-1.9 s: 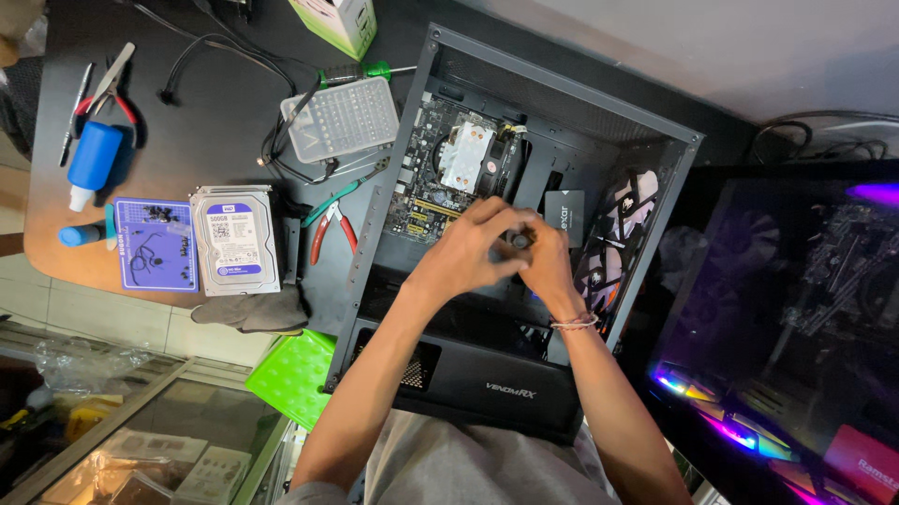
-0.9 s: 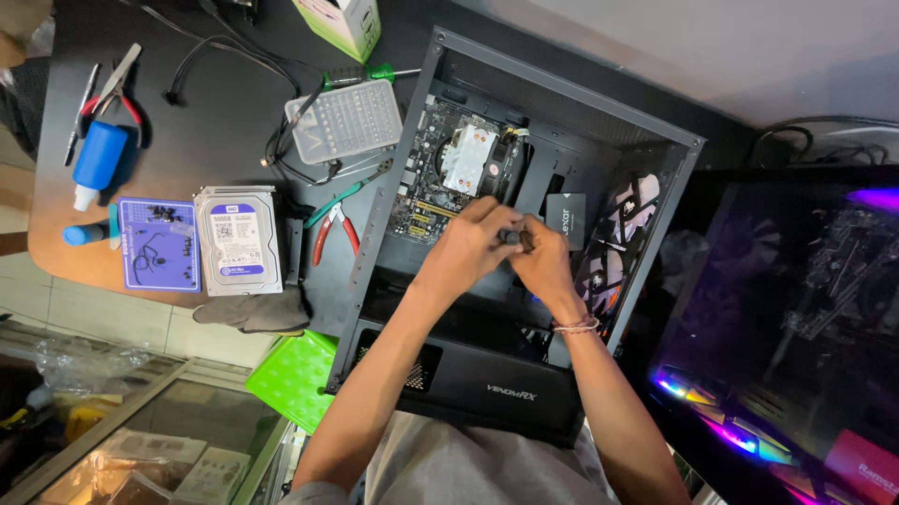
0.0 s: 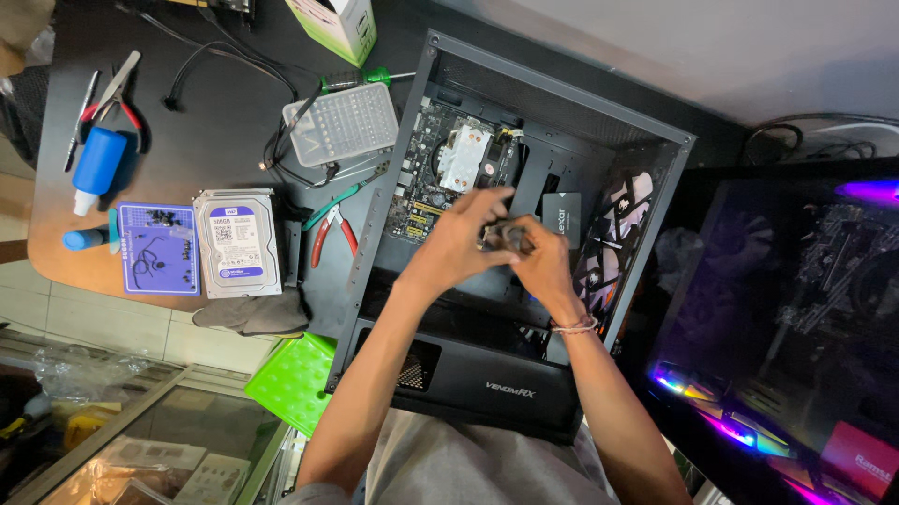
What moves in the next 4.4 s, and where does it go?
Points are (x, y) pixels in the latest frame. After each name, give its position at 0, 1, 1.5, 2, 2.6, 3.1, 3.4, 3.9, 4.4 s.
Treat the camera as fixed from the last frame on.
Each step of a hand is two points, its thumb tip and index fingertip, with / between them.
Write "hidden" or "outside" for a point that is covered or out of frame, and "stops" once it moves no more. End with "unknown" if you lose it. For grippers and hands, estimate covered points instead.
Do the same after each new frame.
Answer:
white and black precision screwdriver: (506, 237) (528, 219) (531, 216) (530, 216) (533, 216) (545, 229) (551, 223) stops
left hand: (513, 255)/(516, 195) (530, 264)/(533, 256) (529, 262)/(524, 256) (526, 259)/(521, 253) (514, 251)/(512, 242) (470, 212)/(470, 201) (481, 220)/(482, 208) (484, 223)/(485, 213) (488, 225)/(489, 214)
right hand: (497, 240)/(500, 238) (540, 218)/(521, 210) (544, 216)/(523, 208) (542, 218)/(521, 208) (556, 212)/(536, 208) (574, 216)/(558, 226) stops

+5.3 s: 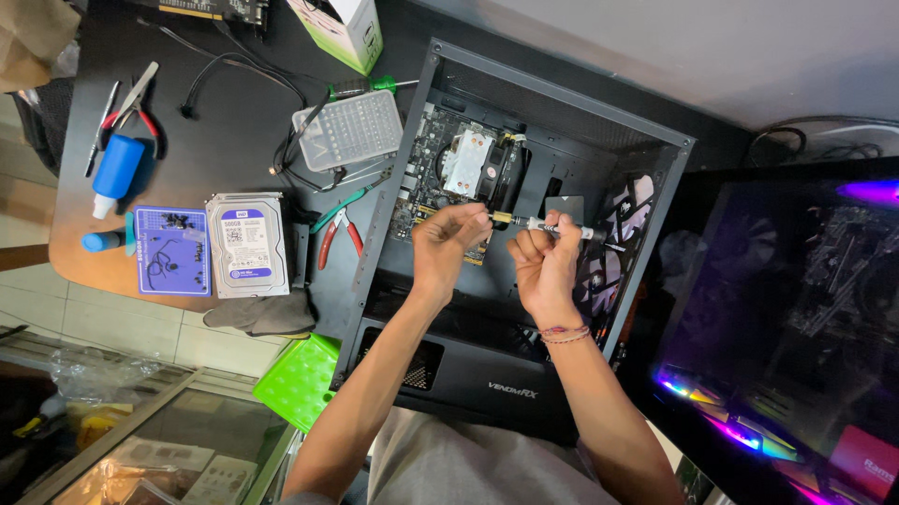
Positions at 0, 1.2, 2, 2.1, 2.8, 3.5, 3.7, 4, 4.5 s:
white and black precision screwdriver: (542, 226) (552, 223) (497, 206) (474, 209) (433, 218) (429, 214) (427, 213) stops
left hand: (488, 217)/(483, 208) (500, 223)/(490, 205) (398, 208)/(396, 189) (384, 208)/(379, 191) (454, 229)/(458, 215) (452, 241)/(460, 228) (451, 240)/(458, 225) (447, 242)/(455, 225) (441, 235)/(449, 222)
right hand: (560, 216)/(551, 225) (572, 212)/(561, 223) (477, 220)/(471, 215) (461, 221)/(459, 215) (414, 216)/(429, 232) (420, 222)/(426, 225) (421, 224)/(423, 223) (422, 222)/(420, 218) (428, 224)/(419, 214)

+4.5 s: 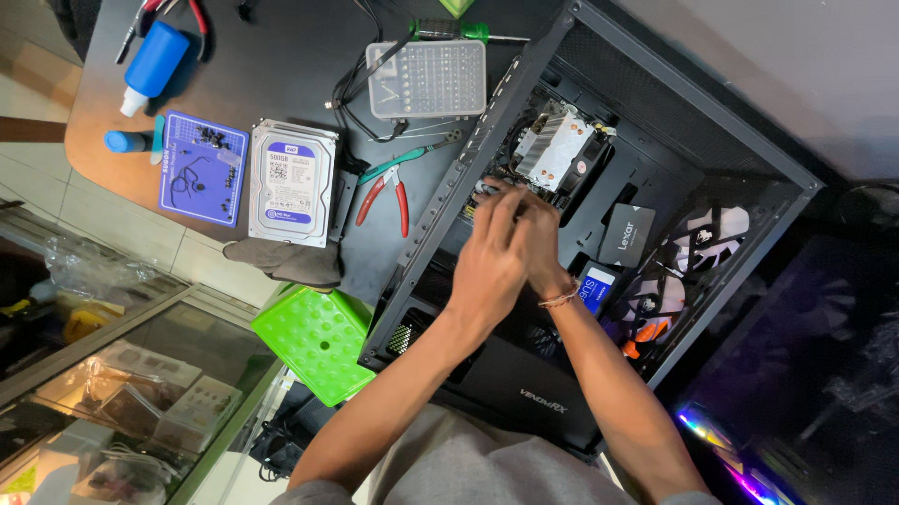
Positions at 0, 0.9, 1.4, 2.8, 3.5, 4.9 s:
white and black precision screwdriver: (493, 194) hidden hidden hidden hidden (513, 178)
left hand: (516, 225)/(529, 213) (489, 184)/(494, 196) (502, 172)/(497, 181) (500, 171)/(484, 176) (493, 175)/(490, 180) (481, 190)/(481, 153)
right hand: (494, 205)/(486, 192) (498, 181)/(513, 208) (501, 189)/(514, 209) (501, 190)/(511, 198) (499, 192)/(514, 204) (492, 182)/(482, 176)

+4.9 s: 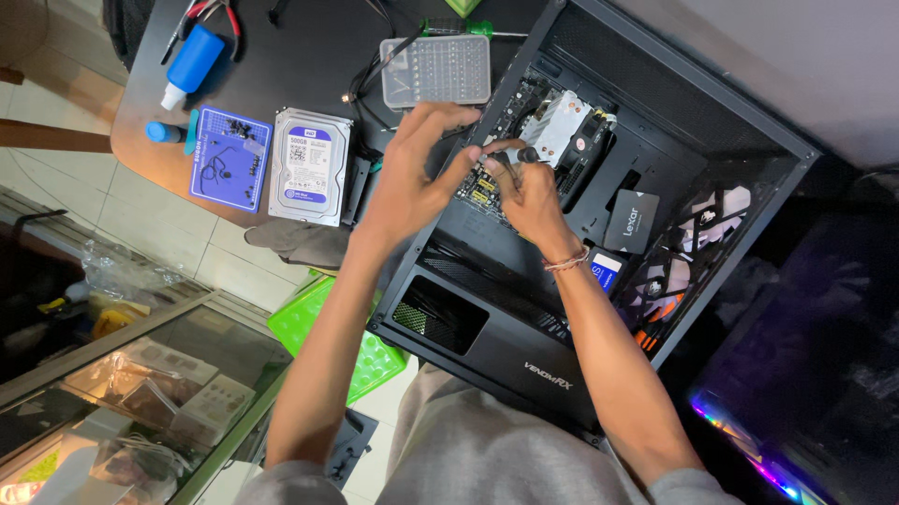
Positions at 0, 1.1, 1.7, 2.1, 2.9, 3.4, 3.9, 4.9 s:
white and black precision screwdriver: (514, 156) (584, 174) (590, 187) (602, 186) (609, 189) (615, 187) (611, 189) (534, 151)
left hand: (480, 149)/(479, 115) (497, 216)/(506, 184) (517, 223)/(521, 208) (519, 219)/(513, 204) (514, 206)/(512, 192) (522, 207)/(524, 192) (513, 203)/(523, 199) (450, 149)/(443, 121)
right hand: (494, 159)/(485, 154) (579, 176)/(570, 171) (606, 184)/(596, 177) (621, 185)/(610, 181) (609, 188)/(598, 184) (621, 186)/(613, 181) (609, 188)/(601, 186) (510, 159)/(508, 149)

